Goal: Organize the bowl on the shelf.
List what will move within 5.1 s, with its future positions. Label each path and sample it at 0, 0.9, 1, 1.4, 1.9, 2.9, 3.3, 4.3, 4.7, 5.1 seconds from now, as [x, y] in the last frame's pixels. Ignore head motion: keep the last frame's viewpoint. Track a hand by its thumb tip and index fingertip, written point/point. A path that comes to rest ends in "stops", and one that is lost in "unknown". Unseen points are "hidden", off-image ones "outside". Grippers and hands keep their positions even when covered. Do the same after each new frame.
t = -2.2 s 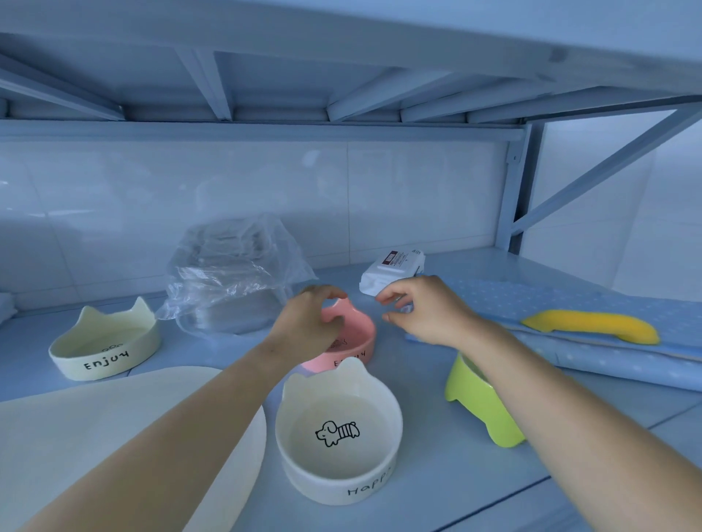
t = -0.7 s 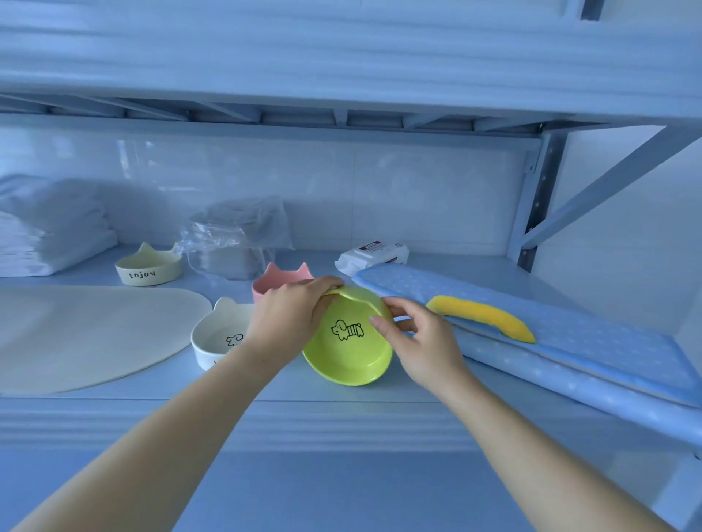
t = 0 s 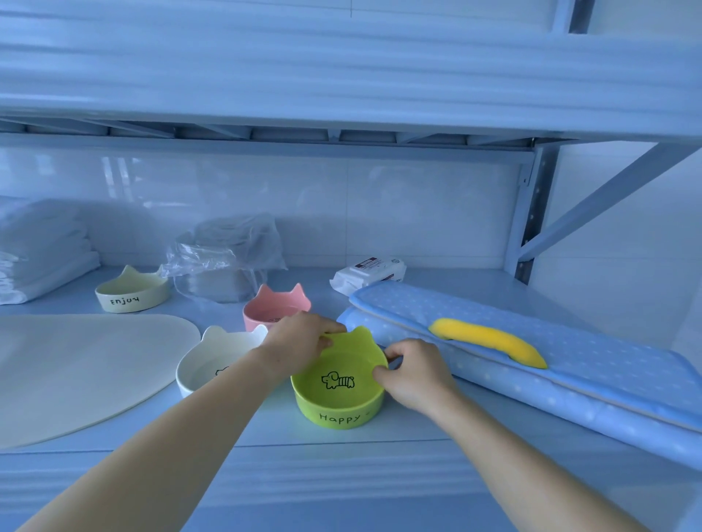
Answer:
white pack of wipes: [369, 274] [369, 274] [369, 274] [369, 274] [369, 274] [363, 272] [361, 275] [350, 273] stops
left hand: [329, 337]/[347, 328] [318, 282]/[323, 272] [315, 281]/[321, 271] [293, 281]/[302, 271] [297, 292]/[307, 282] [314, 277]/[323, 267] [335, 277]/[341, 266] [339, 287]/[332, 279] [332, 282]/[331, 268] [344, 281]/[347, 275]
right hand: [379, 370]/[384, 372] [348, 288]/[346, 281] [345, 282]/[344, 276] [335, 282]/[335, 278] [334, 289]/[334, 273] [351, 283]/[350, 268] [366, 282]/[372, 277] [371, 281]/[357, 275] [356, 279]/[351, 268] [365, 276]/[362, 268]

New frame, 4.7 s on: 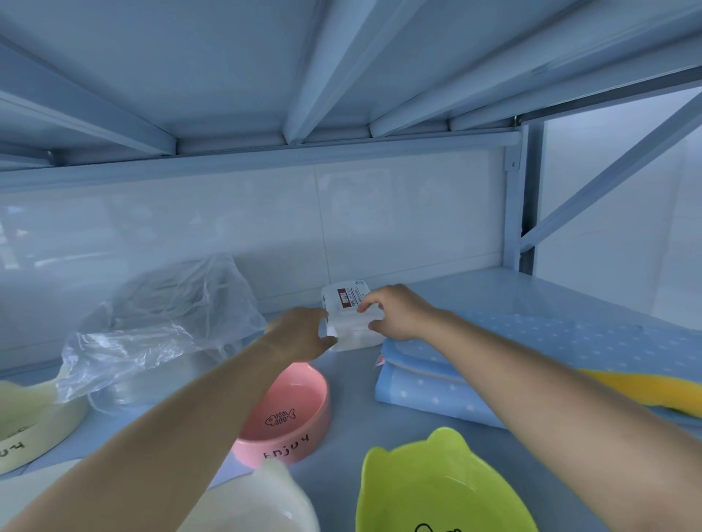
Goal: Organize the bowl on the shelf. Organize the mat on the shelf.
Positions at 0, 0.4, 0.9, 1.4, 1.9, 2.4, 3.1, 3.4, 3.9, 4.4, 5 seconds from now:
blue dotted folded mat with yellow handle: [592, 362] [592, 362] [592, 362] [592, 362] [647, 390] [696, 391] [692, 383] outside outside outside hidden
left hand: [337, 333]/[328, 312] [369, 337]/[369, 325] [445, 360]/[451, 342] outside outside outside outside/[665, 364] outside/[671, 368] outside/[696, 377] outside outside/[599, 494]
right hand: [371, 322]/[358, 308] [397, 322]/[386, 309] [552, 362]/[529, 342] outside outside outside outside outside outside outside outside/[693, 429]

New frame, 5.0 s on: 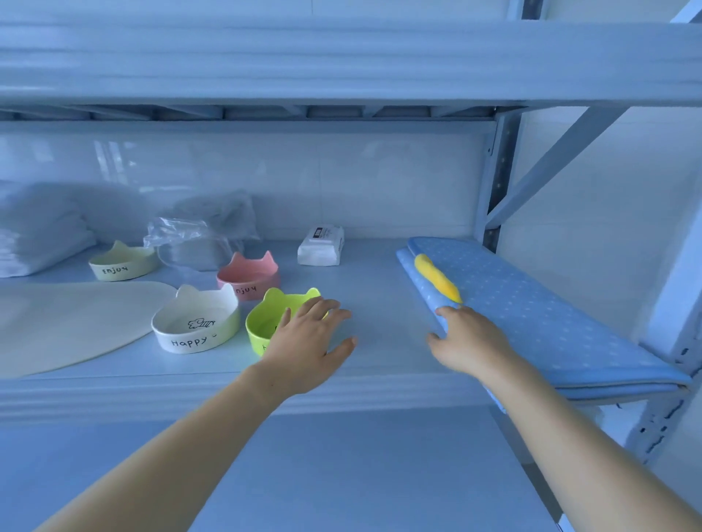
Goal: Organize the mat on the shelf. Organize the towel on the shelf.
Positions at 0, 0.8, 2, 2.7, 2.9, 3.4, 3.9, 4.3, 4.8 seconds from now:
left hand: [355, 336]/[352, 310] [389, 349]/[394, 319] [306, 338]/[310, 312] [24, 359]/[42, 337] outside outside outside outside outside
right hand: [431, 330]/[438, 310] [429, 341]/[426, 314] [319, 331]/[317, 302] [47, 348]/[50, 336] outside outside outside outside outside

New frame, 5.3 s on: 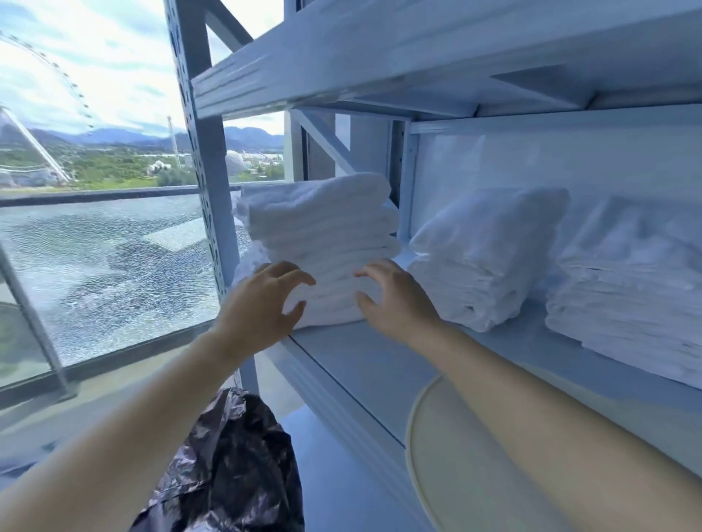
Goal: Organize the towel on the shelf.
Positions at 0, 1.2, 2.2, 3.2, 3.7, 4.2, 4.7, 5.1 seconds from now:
left hand: [303, 301]/[312, 282] [276, 307]/[293, 286] [305, 285]/[308, 270] [298, 278]/[295, 259] [302, 253]/[296, 221] [284, 243]/[303, 221] [311, 302]/[302, 251] [304, 329]/[302, 254]
right hand: [356, 291]/[353, 273] [310, 260]/[305, 228] [326, 256]/[322, 229] [352, 267]/[350, 236] [351, 238]/[352, 205] [337, 244]/[335, 205] [330, 294]/[336, 224] [336, 299]/[336, 227]

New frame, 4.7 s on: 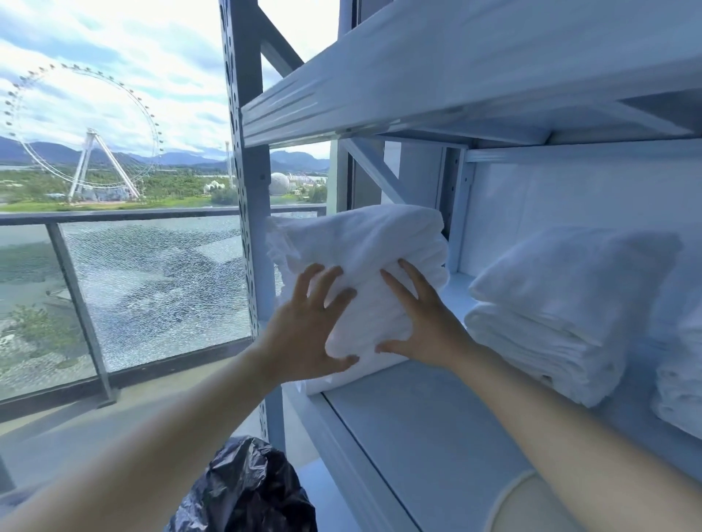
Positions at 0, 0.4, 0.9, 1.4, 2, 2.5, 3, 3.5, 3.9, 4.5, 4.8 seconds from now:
tall stack of white towels: [360, 291] [354, 284] [353, 282] [381, 290] stops
stack of thick white folded towels: [568, 310] [568, 310] [568, 310] [568, 310] [566, 310] [562, 313] [550, 334] [531, 355] [528, 345] [499, 367] [486, 369]
left hand: [352, 358]/[345, 295] [341, 387]/[343, 296] [361, 355]/[351, 282] [487, 354]/[494, 297] [497, 330]/[538, 282] [496, 336]/[537, 295] [462, 346]/[515, 307] [441, 375]/[488, 307] [440, 362]/[512, 328] [367, 381]/[455, 339] [352, 385]/[434, 344]
right hand: [374, 347]/[385, 266] [379, 350]/[385, 269] [389, 345]/[392, 275] [521, 344]/[531, 281] [560, 377]/[554, 306] [571, 375]/[554, 319] [546, 402]/[533, 339] [576, 391]/[568, 317] [563, 385]/[562, 306] [516, 414]/[516, 327] [504, 419]/[496, 334]

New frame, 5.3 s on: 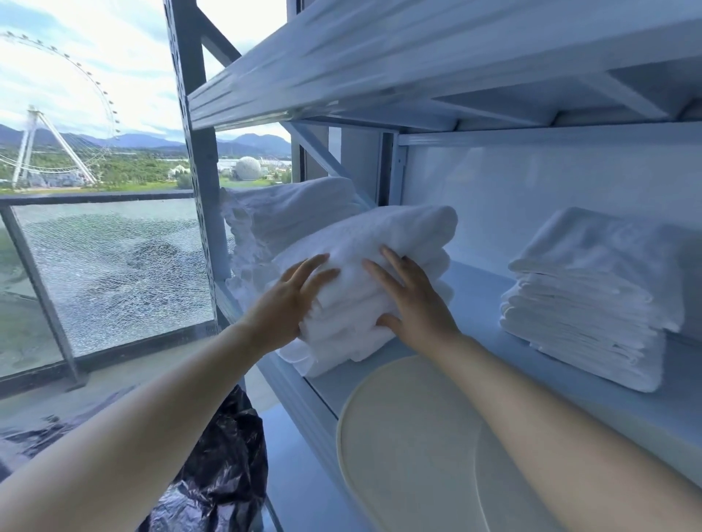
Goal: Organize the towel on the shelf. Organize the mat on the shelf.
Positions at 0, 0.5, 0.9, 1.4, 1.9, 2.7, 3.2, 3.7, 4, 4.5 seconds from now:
translucent white oval mat: [570, 488] [570, 488] [570, 488] [570, 488] outside outside outside outside outside outside
left hand: [286, 314]/[332, 272] [325, 295]/[386, 257] [464, 356]/[501, 329] [544, 395]/[549, 372] [551, 396]/[540, 386] [573, 403]/[588, 373] [587, 505]/[617, 501] outside [518, 483]/outside [409, 447]/[467, 468]
right hand: [381, 312]/[367, 259] [444, 351]/[439, 298] [540, 381]/[533, 329] [615, 420]/[610, 391] [607, 416]/[609, 383] [668, 441]/[673, 395] [651, 515]/[640, 494] outside outside outside

